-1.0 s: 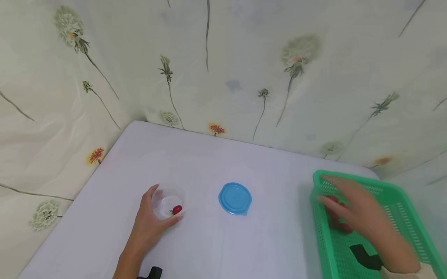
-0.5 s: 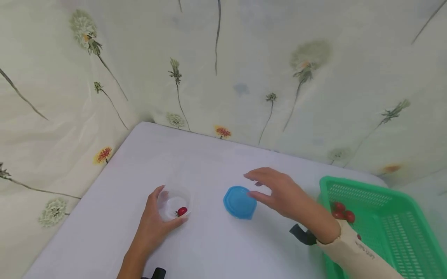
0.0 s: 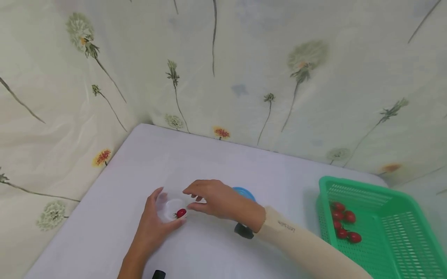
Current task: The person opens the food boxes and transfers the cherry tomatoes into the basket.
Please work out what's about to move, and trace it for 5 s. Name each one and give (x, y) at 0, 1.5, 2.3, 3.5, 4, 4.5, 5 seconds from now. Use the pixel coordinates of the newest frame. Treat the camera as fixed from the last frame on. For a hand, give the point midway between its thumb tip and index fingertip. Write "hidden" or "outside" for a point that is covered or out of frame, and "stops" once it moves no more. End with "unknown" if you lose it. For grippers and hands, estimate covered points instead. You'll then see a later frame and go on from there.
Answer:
red cherry tomato with green stem: (181, 213) (171, 211) (177, 205) (312, 196) (344, 201) (341, 219) hidden
right hand: (197, 199) (180, 215) (186, 207) (314, 196) (346, 205) (347, 223) (345, 217)

